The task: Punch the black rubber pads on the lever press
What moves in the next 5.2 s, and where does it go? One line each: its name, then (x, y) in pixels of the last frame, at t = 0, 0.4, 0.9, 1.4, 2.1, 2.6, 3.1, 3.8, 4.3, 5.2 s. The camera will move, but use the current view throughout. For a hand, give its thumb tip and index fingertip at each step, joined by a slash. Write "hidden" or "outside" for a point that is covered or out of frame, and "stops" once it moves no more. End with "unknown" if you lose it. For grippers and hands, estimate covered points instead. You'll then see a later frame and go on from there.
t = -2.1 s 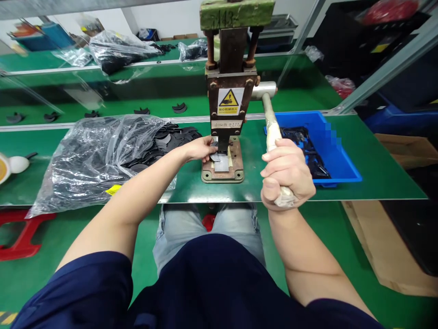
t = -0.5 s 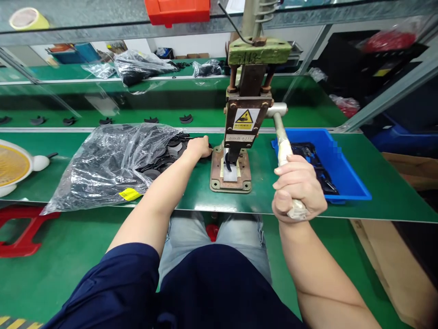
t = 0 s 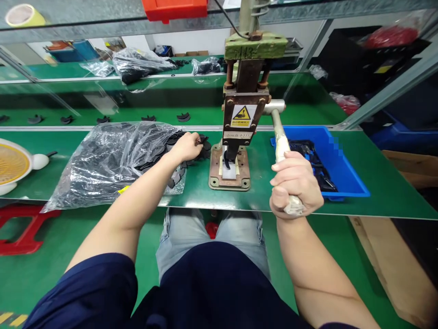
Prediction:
tape-wrapped press lever: (282, 146) (282, 147) (282, 146) (283, 146) (282, 146) (360, 77) stops
black curved plastic holder: (227, 161) (227, 161) (227, 161) (227, 161) (227, 161) (216, 164) (220, 187) (223, 189) hidden hidden
black crescent rubber pad: (201, 142) (209, 163) (217, 154) (219, 154) (219, 158) (209, 166) (211, 184) (216, 190) (208, 171) hidden
left hand: (202, 147)/(200, 144) (208, 166)/(205, 165) (224, 158)/(217, 160) (224, 158)/(217, 159) (224, 160)/(220, 160) (214, 162)/(208, 165) (217, 185)/(207, 187) (219, 185)/(205, 193) (212, 165)/(204, 172) (204, 154)/(205, 165)
right hand: (274, 186)/(277, 192) (276, 186)/(277, 191) (275, 186)/(277, 190) (275, 184)/(280, 190) (279, 182)/(280, 192) (284, 135)/(307, 110) (216, 187)/(219, 185) (221, 195)/(220, 192) (239, 186)/(239, 175) (270, 186)/(263, 187)

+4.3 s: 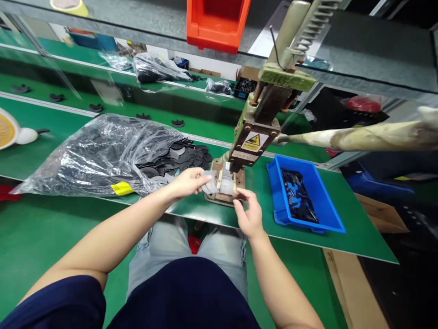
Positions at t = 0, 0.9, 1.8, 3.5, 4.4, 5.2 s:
tape-wrapped press lever: (356, 139) (356, 139) (356, 139) (323, 159) (283, 178) (282, 178)
left hand: (214, 178)/(205, 182) (207, 165)/(205, 176) (206, 187)/(202, 188) (222, 176)/(225, 176) (202, 159)/(204, 156) (195, 152)/(197, 151)
right hand: (236, 202)/(237, 192) (264, 208)/(256, 207) unknown

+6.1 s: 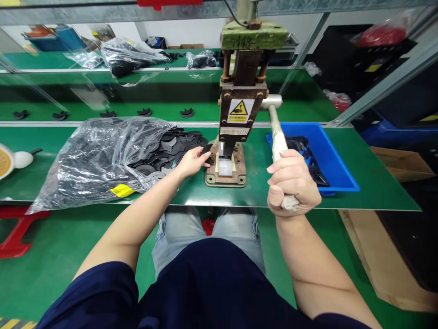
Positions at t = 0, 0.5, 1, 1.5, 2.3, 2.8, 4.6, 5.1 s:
tape-wrapped press lever: (279, 144) (283, 145) (285, 142) (281, 141) (277, 143) (275, 145) (287, 133) (354, 67)
black curved plastic holder: hidden hidden hidden (224, 157) (224, 157) (224, 157) (224, 157) (218, 167)
black crescent rubber pad: (207, 149) (219, 158) (220, 160) hidden hidden hidden hidden hidden
black crescent rubber pad: hidden hidden hidden hidden (201, 141) (204, 154) (217, 157) (204, 168)
left hand: (214, 154)/(210, 155) (229, 155)/(221, 154) (229, 158)/(223, 155) (193, 150)/(195, 147) (195, 149)/(199, 146) (207, 157)/(202, 158) (222, 155)/(215, 158) (211, 166)/(199, 171)
right hand: (269, 184)/(274, 192) (269, 185)/(274, 192) (271, 186)/(276, 191) (270, 184)/(275, 191) (271, 184)/(275, 191) (270, 184)/(275, 191) (285, 145)/(283, 142) (226, 174)/(230, 163)

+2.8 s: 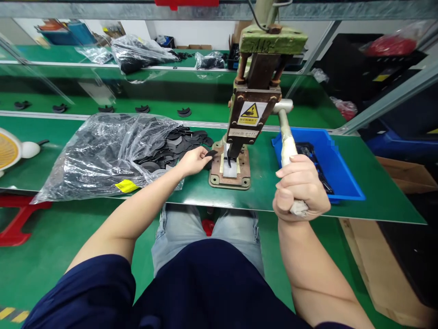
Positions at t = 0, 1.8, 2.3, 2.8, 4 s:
tape-wrapped press lever: (289, 149) (301, 138) (377, 76) stops
black curved plastic holder: (229, 159) (229, 159) (223, 168) (228, 182) (233, 182)
black crescent rubber pad: (209, 154) (222, 158) (210, 168) (215, 181) (221, 182)
left hand: (212, 157)/(207, 158) (227, 156)/(219, 159) (218, 167)/(205, 171) (226, 180)/(209, 183) (222, 174)/(213, 176)
right hand: (278, 188)/(282, 195) (296, 150)/(293, 146) (232, 176)/(236, 165) (221, 183)/(222, 182) (234, 185)/(232, 177)

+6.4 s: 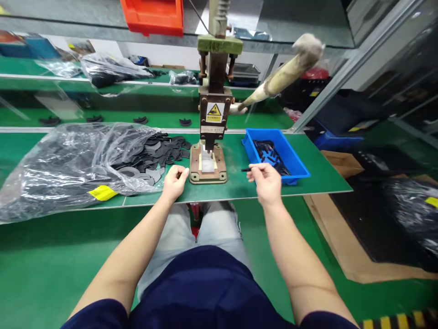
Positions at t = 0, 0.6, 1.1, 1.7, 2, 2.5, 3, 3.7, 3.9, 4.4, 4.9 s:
tape-wrapped press lever: (281, 80) (281, 80) (281, 80) (271, 87) (246, 127) (246, 136) stops
black curved plastic holder: (247, 169) (203, 189) (205, 181) (207, 155) (206, 155) hidden hidden hidden hidden hidden (206, 157)
black crescent rubber pad: hidden hidden hidden hidden hidden hidden (182, 135) (195, 155) (201, 153) stops
left hand: (188, 170)/(187, 175) (206, 194)/(204, 188) (201, 185)/(202, 182) (200, 159)/(206, 158) (201, 158)/(207, 158) (179, 142)/(181, 140) (180, 141)/(182, 134) (199, 153)/(192, 155) (205, 151)/(197, 154) (210, 155)/(204, 155) (209, 155)/(205, 155)
right hand: (253, 166)/(250, 165) (209, 184)/(208, 188) (213, 181)/(211, 184) (315, 55)/(264, 74) (246, 150)/(253, 156) (239, 171)/(242, 172) (245, 167)/(246, 174) stops

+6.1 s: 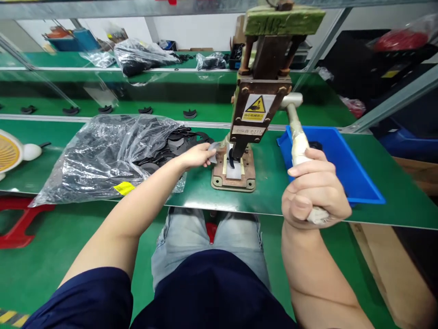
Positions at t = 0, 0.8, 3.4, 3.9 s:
black crescent rubber pad: (214, 152) (223, 155) (198, 181) hidden
left hand: (217, 150)/(213, 153) (232, 155)/(225, 158) (205, 187)/(201, 190) (198, 186)/(186, 189)

